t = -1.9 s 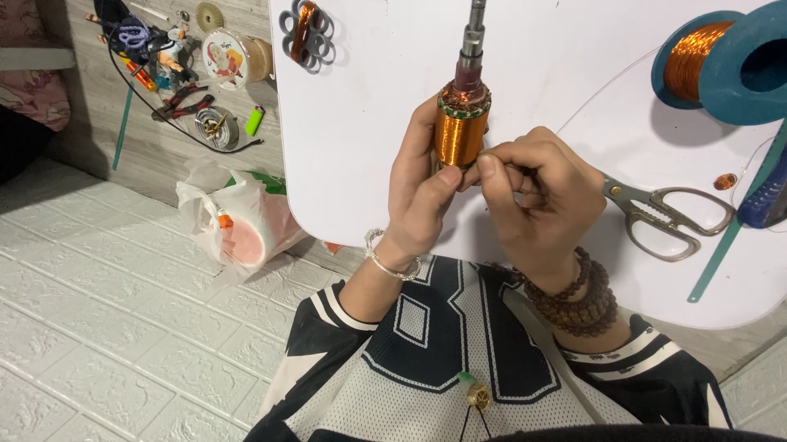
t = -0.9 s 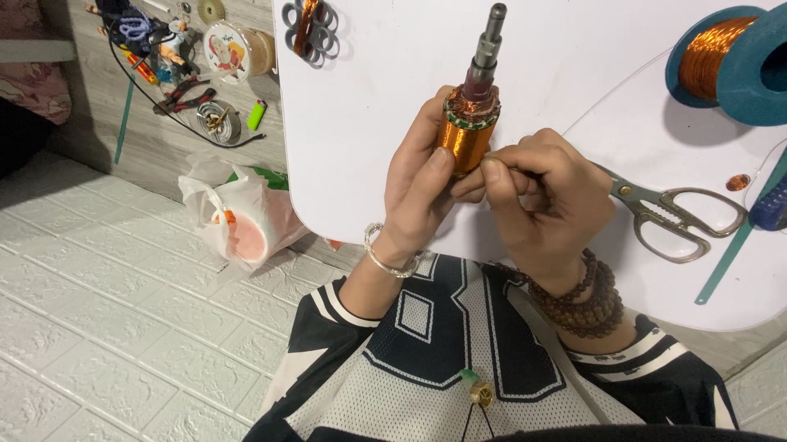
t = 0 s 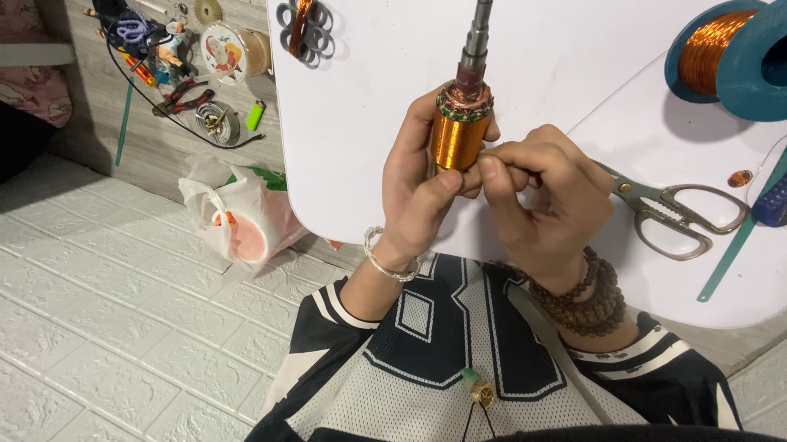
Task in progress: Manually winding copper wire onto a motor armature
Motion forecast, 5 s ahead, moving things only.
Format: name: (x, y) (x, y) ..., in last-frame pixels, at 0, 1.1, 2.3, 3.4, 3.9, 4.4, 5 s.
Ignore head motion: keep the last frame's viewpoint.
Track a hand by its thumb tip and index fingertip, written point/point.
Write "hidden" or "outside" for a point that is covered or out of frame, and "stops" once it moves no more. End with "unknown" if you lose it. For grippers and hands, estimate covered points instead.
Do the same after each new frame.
copper-wound motor armature: (462, 118) (466, 108) (463, 117) (476, 105) (482, 103) stops
thin copper wire strand: (587, 113) (596, 109) (596, 112) (612, 98) (614, 99) (611, 98) (620, 97)
left hand: (455, 174)/(463, 95) (441, 140)/(465, 86) (454, 159)/(473, 105) (443, 120)/(493, 98) (461, 161)/(470, 82) (465, 157)/(477, 83) (453, 133)/(468, 78)
right hand: (493, 153)/(495, 161) (494, 144)/(494, 151) (495, 157)/(498, 158) (501, 141)/(503, 148) stops

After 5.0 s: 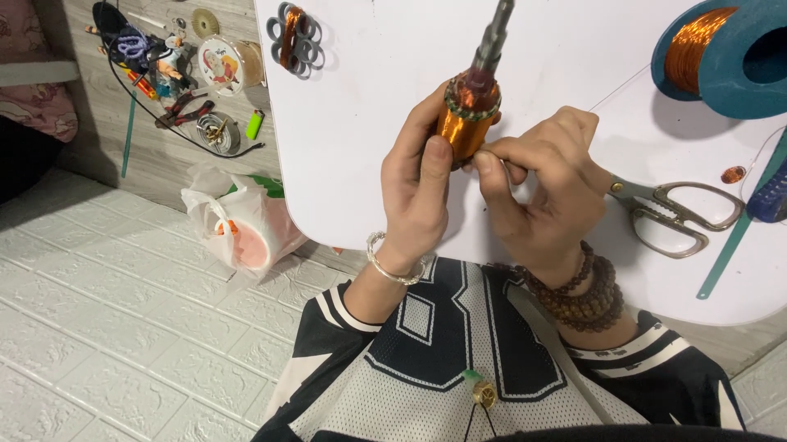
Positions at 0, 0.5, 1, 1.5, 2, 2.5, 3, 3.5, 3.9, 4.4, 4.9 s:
thin copper wire strand: (601, 102) (595, 104) (594, 106) (597, 104) (598, 104) (603, 101) (617, 90) stops
left hand: (439, 141)/(454, 86) (457, 164)/(453, 90) (457, 165)/(459, 94) (461, 168)/(459, 93) (461, 168)/(461, 94) (452, 150)/(461, 90) (445, 137)/(456, 80) (464, 158)/(457, 86) (465, 159)/(456, 87) (455, 148)/(469, 85) (443, 136)/(453, 78)

